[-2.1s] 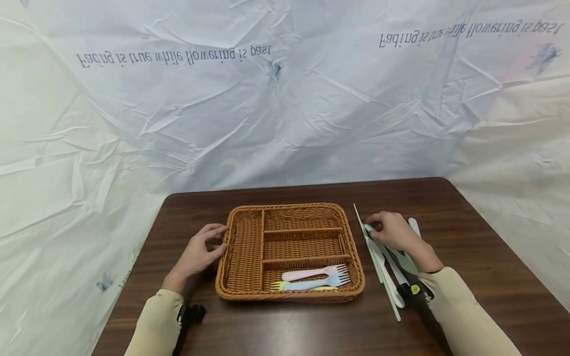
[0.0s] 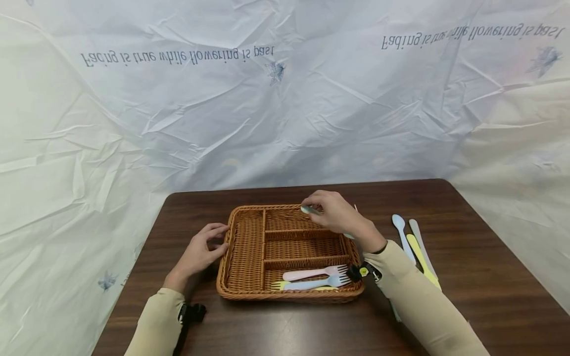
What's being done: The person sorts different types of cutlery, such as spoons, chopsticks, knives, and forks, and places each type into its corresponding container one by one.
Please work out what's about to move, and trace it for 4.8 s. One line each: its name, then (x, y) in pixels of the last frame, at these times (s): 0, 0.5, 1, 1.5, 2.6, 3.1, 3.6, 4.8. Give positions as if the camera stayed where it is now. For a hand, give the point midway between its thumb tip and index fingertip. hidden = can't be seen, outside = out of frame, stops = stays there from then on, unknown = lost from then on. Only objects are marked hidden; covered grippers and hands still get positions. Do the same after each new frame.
pale green spoon: (310, 212) (306, 218) (301, 254) stops
right hand: (306, 213) (297, 219) (295, 222) (299, 218) (340, 208) (358, 206) (377, 208) (404, 220)

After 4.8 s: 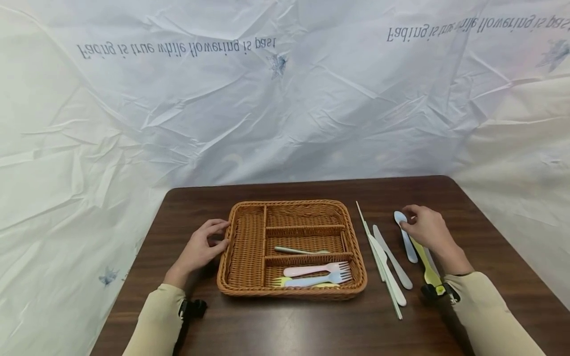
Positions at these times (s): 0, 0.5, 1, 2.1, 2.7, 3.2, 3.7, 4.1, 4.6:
light blue spoon: (405, 235) (407, 239) (405, 237) (399, 226) (394, 224) (390, 215) (380, 209) (373, 205) (358, 200)
right hand: (406, 218) (403, 224) (403, 228) (403, 229) (399, 223) (394, 215) (383, 207) (375, 201) (360, 197)

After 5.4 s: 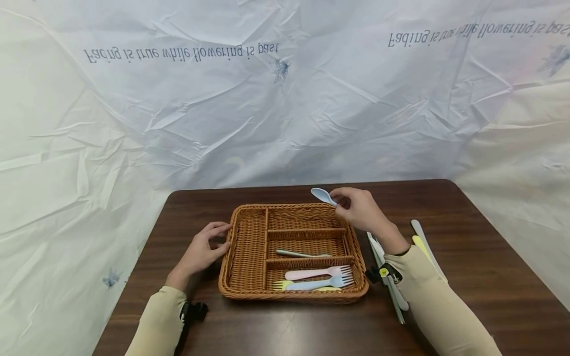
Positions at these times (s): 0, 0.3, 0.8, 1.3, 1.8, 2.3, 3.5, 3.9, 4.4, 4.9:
light blue spoon: (336, 205) (328, 207) (317, 212) (311, 247) stops
right hand: (336, 202) (329, 204) (316, 211) (312, 217) (316, 216) (325, 212) (366, 205) (383, 206) (398, 213) (405, 221)

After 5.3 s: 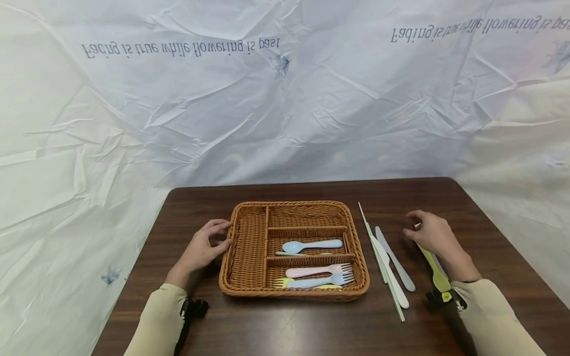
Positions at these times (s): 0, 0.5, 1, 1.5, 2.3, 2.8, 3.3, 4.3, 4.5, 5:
yellow spoon: (432, 263) (432, 263) (432, 263) (433, 264) (432, 265) (430, 263) (426, 258) (400, 239) (394, 236) (379, 232)
right hand: (409, 225) (412, 231) (414, 235) (417, 239) (421, 242) (416, 241) (409, 235) (383, 215) (376, 213) (360, 207)

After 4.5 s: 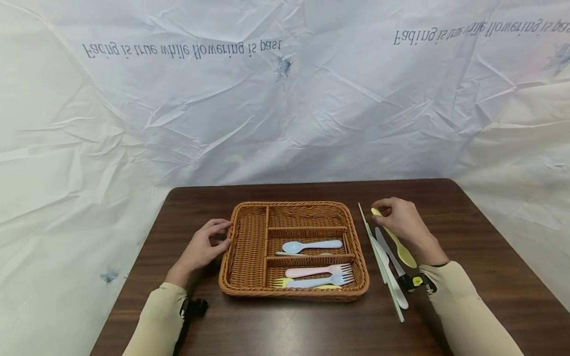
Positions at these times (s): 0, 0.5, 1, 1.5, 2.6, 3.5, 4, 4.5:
yellow spoon: (394, 236) (379, 232) (367, 231) (356, 231) (332, 232) (313, 247) stops
right hand: (376, 214) (360, 208) (345, 207) (330, 208) (298, 213) (300, 213) (311, 211) (330, 208)

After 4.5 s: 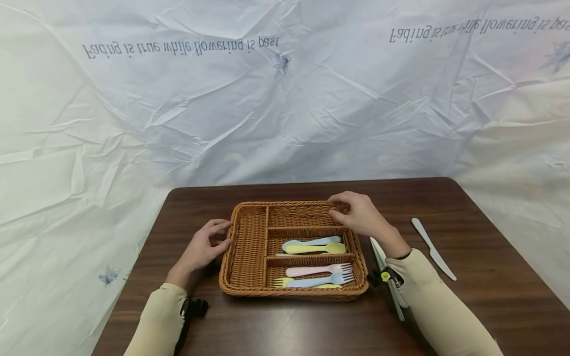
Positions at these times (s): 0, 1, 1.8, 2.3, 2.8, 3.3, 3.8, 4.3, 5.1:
right hand: (331, 209) (370, 204) (400, 208) (409, 215) (414, 219) (419, 224) (419, 228) (424, 230) (423, 232)

